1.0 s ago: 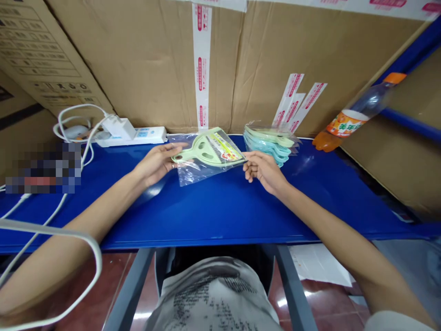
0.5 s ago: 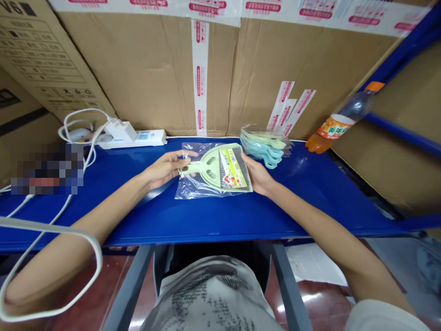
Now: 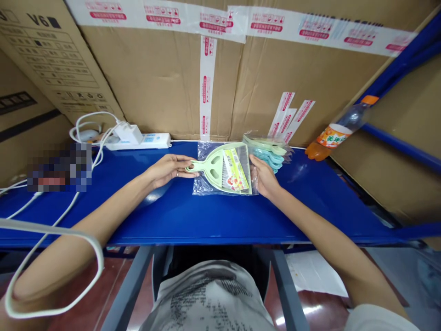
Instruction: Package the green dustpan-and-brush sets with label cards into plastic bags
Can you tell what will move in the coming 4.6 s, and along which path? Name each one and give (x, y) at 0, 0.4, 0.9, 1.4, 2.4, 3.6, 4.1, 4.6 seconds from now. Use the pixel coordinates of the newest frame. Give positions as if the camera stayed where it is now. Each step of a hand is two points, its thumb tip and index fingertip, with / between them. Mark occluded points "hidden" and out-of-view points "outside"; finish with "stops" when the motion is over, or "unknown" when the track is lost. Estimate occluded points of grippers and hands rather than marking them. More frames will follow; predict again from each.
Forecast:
green dustpan-and-brush set: (224, 169) (219, 166) (225, 167) (287, 120) (268, 140) (218, 135) stops
clear plastic bag: (222, 170) (224, 168) (230, 170) (286, 120) (268, 139) (218, 132) stops
left hand: (193, 164)/(198, 162) (187, 155)/(193, 155) (192, 156)/(197, 155) (195, 164)/(196, 163) (207, 162)/(208, 158) (202, 131)/(211, 136) (183, 129)/(188, 130) (194, 132)/(203, 135)
right hand: (246, 155)/(242, 155) (247, 153)/(242, 154) (236, 170)/(244, 154) (293, 108)/(285, 101) (286, 123)/(285, 135) (204, 163)/(198, 160) unknown

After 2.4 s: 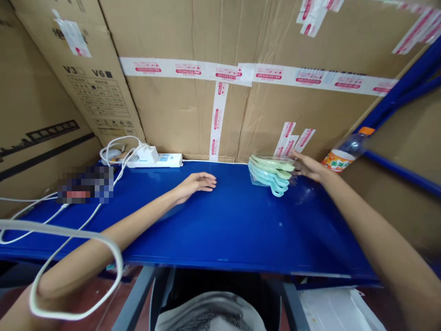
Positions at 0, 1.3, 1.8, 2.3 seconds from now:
green dustpan-and-brush set: (273, 163) (228, 160) stops
clear plastic bag: (273, 162) (228, 158) stops
left hand: (215, 182)/(216, 179) (212, 154)/(220, 158) (194, 151)/(199, 151) (204, 154)/(212, 156)
right hand: (289, 148)/(289, 159) (216, 186)/(210, 182) unknown

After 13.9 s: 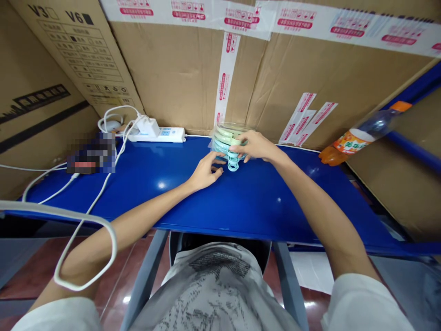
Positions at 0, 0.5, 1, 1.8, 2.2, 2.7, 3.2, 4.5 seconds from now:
green dustpan-and-brush set: (230, 134) (245, 105) (262, 113) (274, 126) (256, 156) (241, 170) (242, 175) (227, 191)
bagged green dustpan-and-brush set: (229, 140) (243, 113) (257, 124) (270, 135) (255, 164) (241, 178) (245, 182) (245, 182)
stack of bagged blue dustpan sets: (227, 150) (234, 146) (233, 146) (232, 147) (198, 145) (205, 146) stops
clear plastic bag: (230, 131) (241, 103) (259, 110) (271, 123) (256, 154) (241, 168) (244, 176) (230, 197)
yellow label card: hidden hidden hidden hidden (261, 149) (244, 160) (249, 165) (265, 144)
left hand: (223, 170)/(227, 158) (234, 170)/(237, 153) (236, 170)/(239, 154) (222, 164)/(219, 154) (192, 163)/(188, 156) (205, 163)/(194, 146) (244, 205)/(232, 194) (205, 203)/(192, 212)
right hand: (222, 152)/(234, 152) (250, 116)/(257, 124) (276, 140)/(275, 145) (282, 154)/(283, 155) (255, 183)/(257, 185) (238, 206)/(239, 202) (259, 163)/(259, 173) (269, 147)/(264, 144)

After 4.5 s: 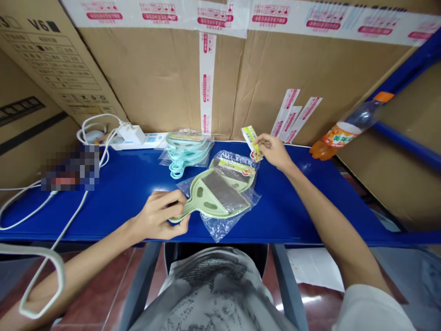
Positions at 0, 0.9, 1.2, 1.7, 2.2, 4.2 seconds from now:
green dustpan-and-brush set: (214, 196) (226, 182) (229, 177) stops
stack of bagged blue dustpan sets: (187, 150) (187, 150) (187, 150) (187, 150) (187, 150) (271, 149)
clear plastic bag: (216, 202) (227, 185) (227, 179) stops
yellow label card: (252, 143) (257, 151) (286, 182) (284, 196) stops
yellow label card: (236, 167) (256, 156) (285, 186) (283, 195) stops
left hand: (189, 210)/(175, 222) (203, 202)/(195, 206) (228, 216)/(214, 204) (195, 151)/(184, 147) (203, 167)/(197, 168) (248, 153)/(241, 151)
right hand: (257, 146)/(252, 144) (258, 156)/(260, 152) (287, 184)/(289, 173) (280, 170)/(281, 166) (244, 155)/(239, 157) unknown

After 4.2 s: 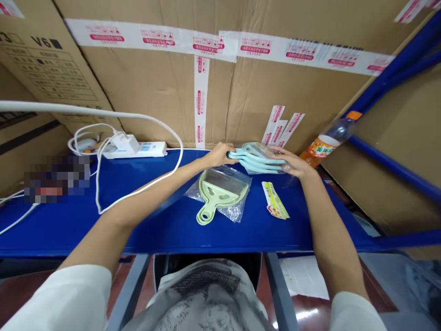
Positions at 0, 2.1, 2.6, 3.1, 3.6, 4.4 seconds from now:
green dustpan-and-brush set: (222, 188) (225, 195) (221, 169) (215, 166) (215, 162) (226, 158)
clear plastic bag: (221, 190) (225, 201) (221, 172) (210, 169) (209, 165) (202, 158)
left hand: (239, 162)/(232, 160) (204, 196)/(203, 195) (197, 176)/(185, 180) (189, 167)/(183, 156) (194, 170)/(190, 160) (184, 161)/(185, 156)

